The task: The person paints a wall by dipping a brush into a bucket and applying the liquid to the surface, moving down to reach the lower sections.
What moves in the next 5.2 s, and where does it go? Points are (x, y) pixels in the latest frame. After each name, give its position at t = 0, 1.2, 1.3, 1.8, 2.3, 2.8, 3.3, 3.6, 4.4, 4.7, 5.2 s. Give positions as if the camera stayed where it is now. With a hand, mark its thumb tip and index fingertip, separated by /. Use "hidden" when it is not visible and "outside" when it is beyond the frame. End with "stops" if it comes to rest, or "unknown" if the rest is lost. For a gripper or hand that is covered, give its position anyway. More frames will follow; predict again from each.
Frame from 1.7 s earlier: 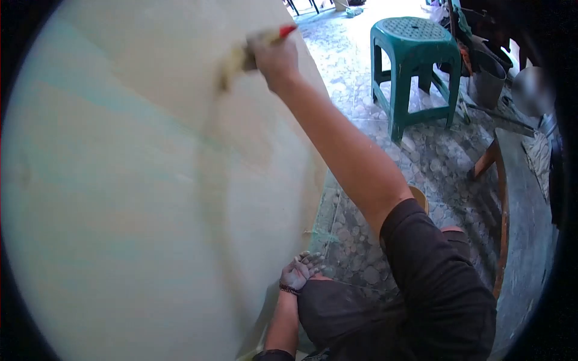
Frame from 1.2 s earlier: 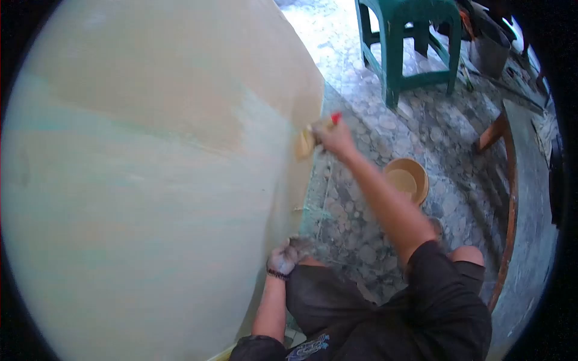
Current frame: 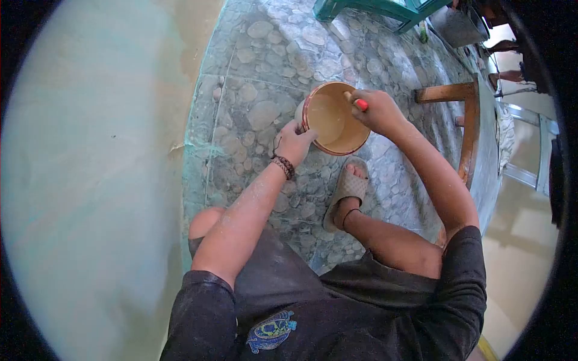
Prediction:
wooden paintbrush with red tip: (355, 101) (338, 96) (339, 94) (338, 87) (329, 106) (368, 60) (199, 56) (141, 26) (114, 55) (185, 90) (202, 102)
white paint bucket with red rim: (333, 118) (300, 121) (297, 121) (296, 119) (295, 116) (314, 118) (337, 148) (283, 189) (216, 228) stops
left hand: (317, 133)/(306, 135) (304, 123)/(293, 124) (305, 124)/(295, 125) (306, 124)/(296, 122) (301, 123)/(293, 122) (304, 134)/(299, 120) (314, 160)/(310, 149) (260, 182)/(260, 178) (201, 255)/(197, 250) (199, 253)/(190, 250) (193, 256)/(176, 255)
right hand: (355, 110)/(355, 101) (338, 103)/(341, 96) (337, 101)/(339, 92) (333, 92)/(339, 89) (339, 111)/(335, 104) (383, 63)/(386, 53) (233, 48)/(225, 50) (174, 11)/(167, 7) (133, 50)/(131, 44) (184, 87)/(186, 85) (201, 97)/(204, 94)

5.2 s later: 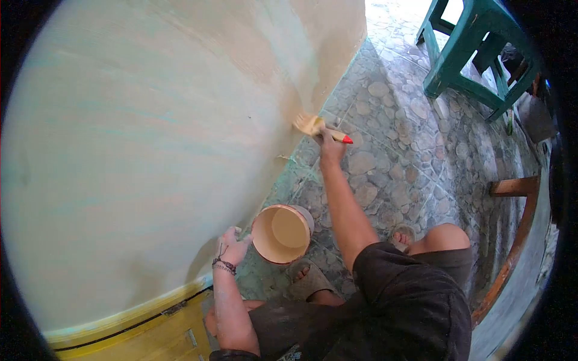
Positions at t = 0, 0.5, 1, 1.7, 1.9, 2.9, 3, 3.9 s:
wooden paintbrush with red tip: (321, 129) (312, 114) (304, 86) (326, 130) (331, 121) (323, 79) (331, 74) (340, 114)
left hand: (254, 240)/(239, 233) (259, 233)/(244, 227) (263, 229)/(248, 223) (265, 224)/(252, 219) (266, 224)/(254, 219) (268, 223)/(254, 217) (268, 221)/(254, 216) (264, 216)/(252, 211)
right hand: (322, 125)/(324, 124) (316, 114)/(317, 112) (312, 90)/(313, 87) (323, 125)/(324, 123) (330, 119)/(331, 117) (326, 78)/(324, 76) (340, 79)/(336, 74) (338, 110)/(339, 107)

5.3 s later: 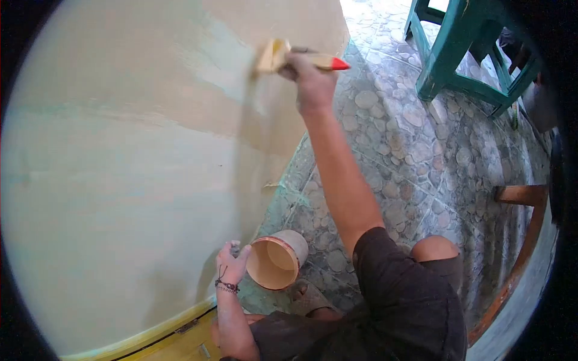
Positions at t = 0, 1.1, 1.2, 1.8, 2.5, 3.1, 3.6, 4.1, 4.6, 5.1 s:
wooden paintbrush with red tip: (294, 58) (279, 139) (229, 225) (266, 262) (260, 247) (286, 240) (268, 249) (271, 240) (276, 237) (286, 240)
white paint bucket with red rim: (276, 259) (276, 259) (276, 259) (278, 258) (286, 247) (282, 249) (283, 250) (283, 250) (279, 248) (285, 243)
left hand: (248, 247)/(239, 244) (246, 262)/(236, 253) (245, 264)/(238, 254) (246, 261)/(248, 259) (258, 253)/(252, 246) (252, 249)/(244, 242) (256, 248)/(249, 243) (258, 250)/(245, 238) (256, 247)/(249, 242) (264, 245)/(256, 241)
right hand: (295, 54)/(293, 50) (278, 137)/(282, 130) (225, 225)/(225, 214) (268, 263)/(271, 260) (266, 252)/(262, 246) (296, 241)/(293, 244) (273, 251)/(270, 250) (275, 244)/(271, 239) (276, 240)/(270, 234) (297, 239)/(289, 242)

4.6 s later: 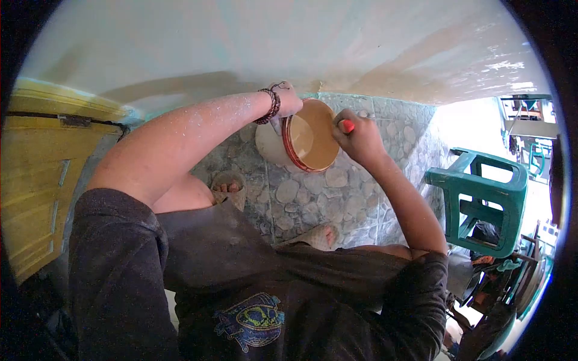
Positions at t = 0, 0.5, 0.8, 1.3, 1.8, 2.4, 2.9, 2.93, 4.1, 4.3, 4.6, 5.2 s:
wooden paintbrush with red tip: (342, 128) (347, 140) (403, 110) (498, 92) (432, 101) (432, 98) (420, 109) (426, 106) (435, 108) (509, 94) (435, 107) (395, 108)
white paint bucket with red rim: (302, 135) (302, 136) (299, 136) (278, 133) stops
left hand: (301, 112)/(286, 101) (292, 118)/(282, 106) (290, 105)/(276, 104) (247, 106)/(247, 102) (260, 111)/(259, 104) (267, 117)/(253, 101) (265, 116)/(250, 99) (266, 116)/(251, 98) (274, 110)/(262, 95) (274, 111)/(263, 95) (272, 112)/(260, 99) (268, 116)/(258, 103)
right hand: (338, 130)/(340, 121) (356, 150)/(347, 144) (417, 114)/(418, 107) (506, 108)/(502, 103) (437, 100)/(436, 103) (438, 97)/(437, 101) (427, 103)/(425, 104) (436, 99)/(434, 101) (445, 101)/(444, 103) (512, 95)/(511, 98) (440, 108)/(438, 108) (400, 110)/(397, 112)

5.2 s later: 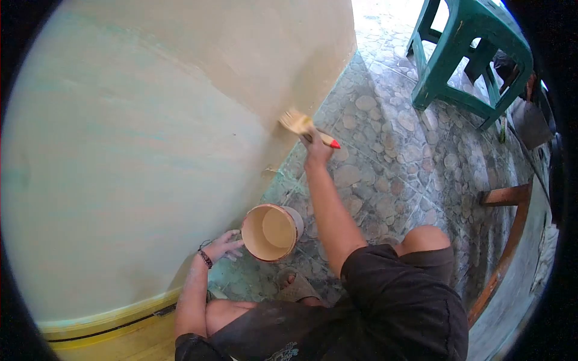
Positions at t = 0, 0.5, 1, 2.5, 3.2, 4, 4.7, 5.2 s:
wooden paintbrush with red tip: (308, 129) (300, 103) (306, 95) (320, 82) (341, 50) (326, 98) (329, 84) (325, 83)
right hand: (311, 126)/(314, 127) (307, 106)/(308, 103) (317, 100)/(317, 98) (320, 74)/(326, 80) (351, 51)/(351, 50) (332, 97)/(333, 98) (337, 90)/(336, 88) (325, 79)/(328, 80)

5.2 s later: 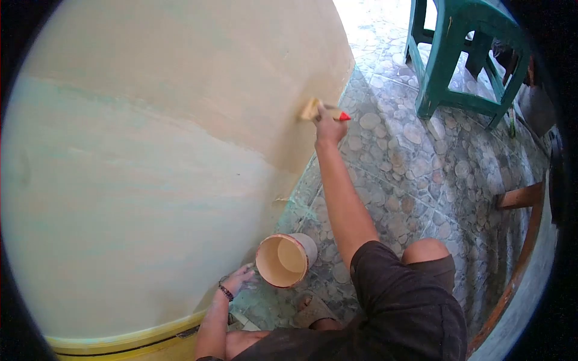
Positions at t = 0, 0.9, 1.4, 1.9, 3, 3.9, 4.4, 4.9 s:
wooden paintbrush with red tip: (322, 111) (318, 103) (318, 103) (289, 109) hidden hidden hidden hidden
white paint bucket with red rim: (285, 259) (288, 247) (299, 240) (303, 207) hidden hidden hidden hidden
left hand: (252, 272)/(253, 266) (272, 262)/(276, 257) (280, 249)/(281, 245) (280, 219)/(279, 211) unknown
right hand: (322, 106)/(326, 107) (338, 105)/(328, 103) (338, 104)/(330, 99) (308, 111)/(311, 97) unknown

